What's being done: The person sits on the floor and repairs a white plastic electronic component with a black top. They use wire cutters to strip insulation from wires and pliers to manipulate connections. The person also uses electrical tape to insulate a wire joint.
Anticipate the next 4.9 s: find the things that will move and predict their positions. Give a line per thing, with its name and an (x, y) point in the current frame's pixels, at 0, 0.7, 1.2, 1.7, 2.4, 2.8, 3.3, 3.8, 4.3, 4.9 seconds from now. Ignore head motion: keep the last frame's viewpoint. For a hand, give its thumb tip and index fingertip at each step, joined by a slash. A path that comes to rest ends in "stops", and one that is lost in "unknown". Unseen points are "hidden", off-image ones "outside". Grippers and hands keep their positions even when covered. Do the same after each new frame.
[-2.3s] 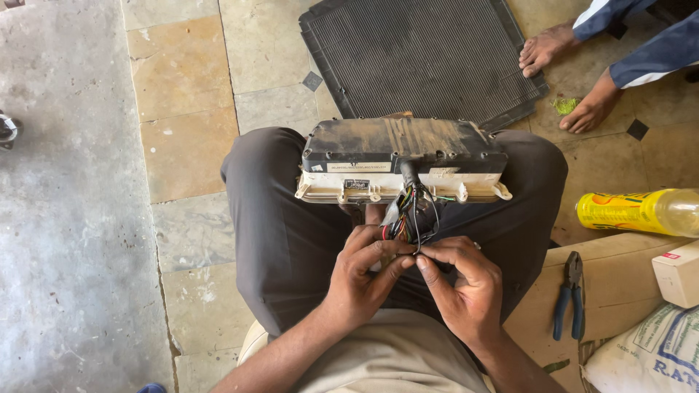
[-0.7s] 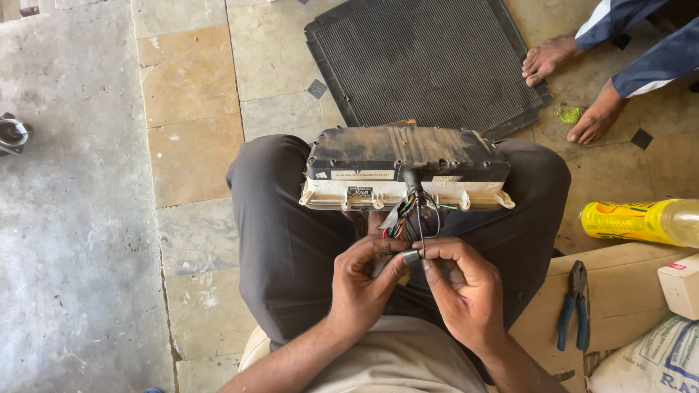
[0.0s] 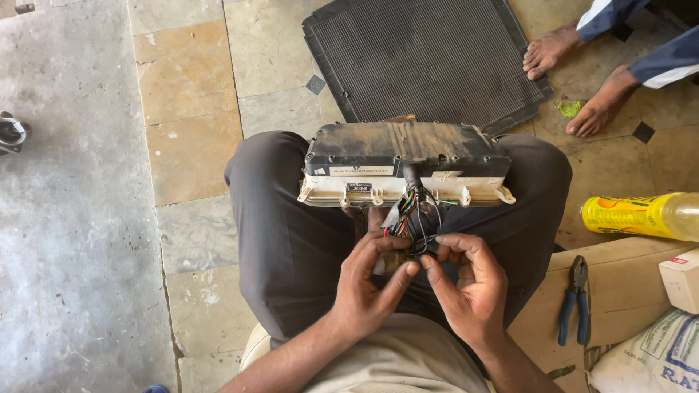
black electrical tape: (427, 249) (419, 266) (424, 267) (404, 262) (428, 252) (424, 256) (417, 255) (411, 254) (419, 246) (417, 254)
left hand: (415, 266)/(403, 244) (410, 262)/(410, 254) (411, 277)/(413, 261) (407, 260)/(408, 252) (418, 268)/(408, 249) (419, 267)/(417, 247) (401, 268)/(410, 252) (408, 256)/(405, 247) (415, 247)/(410, 246) (412, 266)/(411, 244)
right hand: (424, 262)/(437, 241) (420, 279)/(426, 272) (413, 274)/(425, 264) (426, 265)/(418, 245) (432, 258)/(438, 237) (427, 254)/(440, 251) (424, 272)/(432, 269) (423, 267)/(420, 243) (428, 257)/(424, 240) (425, 257)/(441, 257)

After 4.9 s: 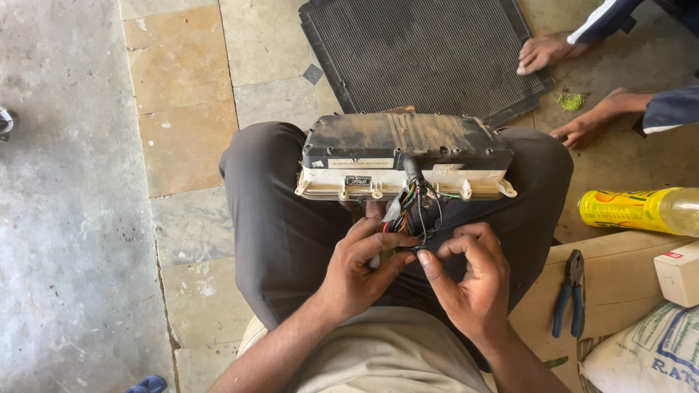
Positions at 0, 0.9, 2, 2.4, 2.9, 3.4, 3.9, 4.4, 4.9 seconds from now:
left hand: (411, 262)/(410, 240) (408, 251)/(409, 236) (409, 256)/(409, 239) (419, 272)/(414, 249) (419, 265)/(411, 247) (410, 251)/(409, 257) (400, 248)/(402, 244) (412, 269)/(406, 247) (410, 263)/(409, 251)
right hand: (424, 253)/(441, 253) (430, 255)/(433, 230) (428, 254)/(446, 231) (430, 261)/(443, 240) (424, 256)/(422, 247) stops

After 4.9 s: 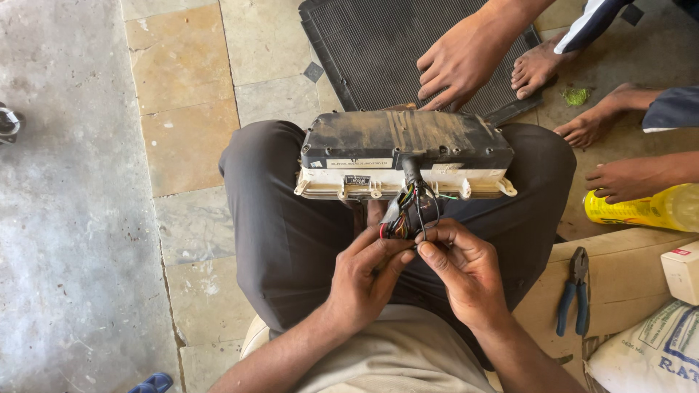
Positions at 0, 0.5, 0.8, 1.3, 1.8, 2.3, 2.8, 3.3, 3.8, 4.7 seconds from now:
left hand: (410, 258)/(408, 246) (412, 276)/(392, 238) (414, 275)/(395, 238) (414, 268)/(404, 232) (423, 277)/(406, 241) (407, 271)/(405, 245) (410, 273)/(415, 275) (415, 275)/(399, 250) (415, 275)/(423, 255) (428, 269)/(437, 258)
right hand: (428, 250)/(421, 242) (436, 257)/(429, 239) (429, 257)/(424, 248) (424, 255)/(423, 242) (444, 220)/(451, 236) (442, 227)/(446, 228) (427, 264)/(424, 245) (445, 271)/(446, 262) (447, 275)/(449, 270) (554, 281)/(599, 278)

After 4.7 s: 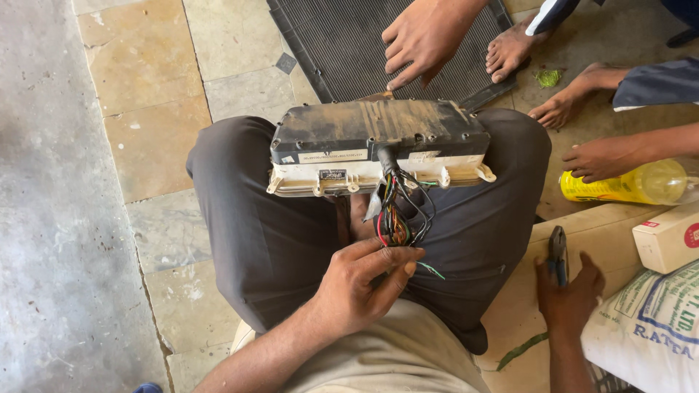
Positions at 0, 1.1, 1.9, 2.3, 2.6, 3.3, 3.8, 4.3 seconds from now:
white instrument cluster with black top and wire harness: (380, 151) (382, 143) (352, 157) (353, 167) (388, 165) (394, 148) (382, 146) (383, 146)
green-handled wire cutters: hidden hidden hidden hidden hidden (665, 281) (454, 296) (447, 286)
left hand: (411, 266)/(419, 254) (410, 255)/(417, 244) (378, 265)/(387, 253) (378, 275)/(386, 263) (413, 278)/(425, 264) (424, 264)/(428, 251) (409, 250)/(408, 247) (411, 253)/(411, 243)
right hand: (540, 262)/(583, 257) (575, 294)/(580, 293) (478, 199)/(486, 187) (488, 195)/(493, 183) (482, 189)/(484, 176) (697, 268)/(674, 248) (441, 297)/(450, 253) (432, 292)/(436, 245)

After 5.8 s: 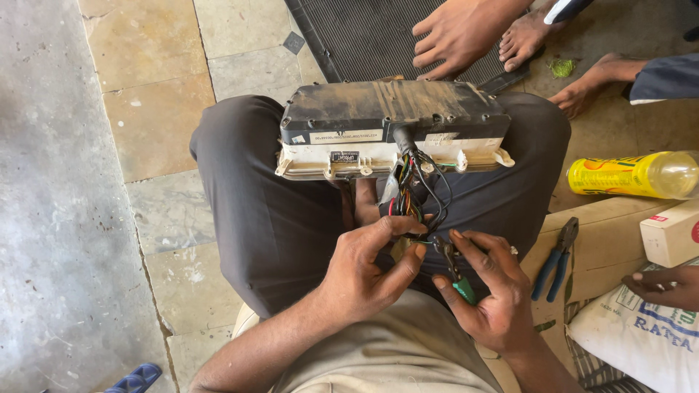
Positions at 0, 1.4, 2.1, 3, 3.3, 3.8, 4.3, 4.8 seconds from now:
green-handled wire cutters: (458, 275) (454, 279) (458, 279) (459, 279) (456, 279) (447, 278) (446, 279) (554, 244)
left hand: (419, 251)/(417, 227) (417, 252)/(419, 241) (421, 255)/(421, 241) (429, 258)/(418, 242) (423, 254)/(412, 246) (421, 251)/(409, 246) (424, 249)/(412, 243) (416, 254)/(404, 248)
right hand: (437, 277)/(454, 232) (441, 302)/(437, 250) (453, 306)/(433, 258) (450, 302)/(439, 253) (448, 305)/(437, 253) (441, 309)/(433, 251) (436, 310)/(434, 250) (506, 264)/(548, 216)

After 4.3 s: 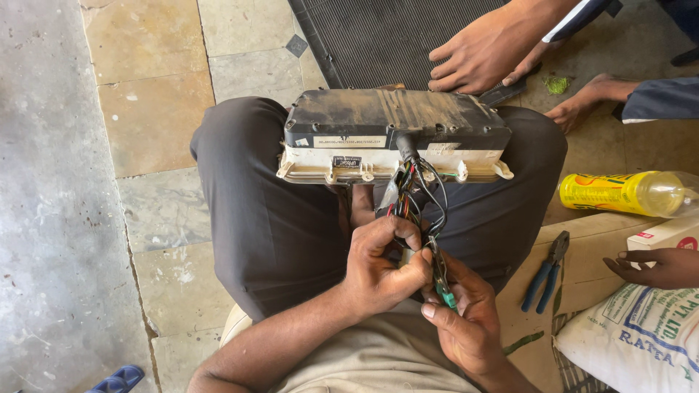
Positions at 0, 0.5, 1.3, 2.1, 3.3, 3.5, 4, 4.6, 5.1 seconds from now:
green-handled wire cutters: (441, 282) (547, 251) (477, 263) (462, 288) (515, 197) (481, 188) (498, 188) (456, 218) (478, 195)
left hand: (423, 251)/(412, 245) (415, 256)/(404, 250) (420, 288)/(374, 224) (424, 263)/(362, 213) (409, 252)/(375, 189) (416, 265)/(383, 195) (415, 206)/(388, 172) (385, 189)/(397, 183) (387, 192)/(384, 184)
right hand: (431, 311)/(430, 253) (501, 268)/(541, 224) (433, 257)/(469, 233) (418, 277)/(455, 261) (461, 190)/(501, 171) (440, 187)/(469, 165) (443, 193)/(482, 168) (411, 210)/(452, 185) (431, 200)/(461, 180)

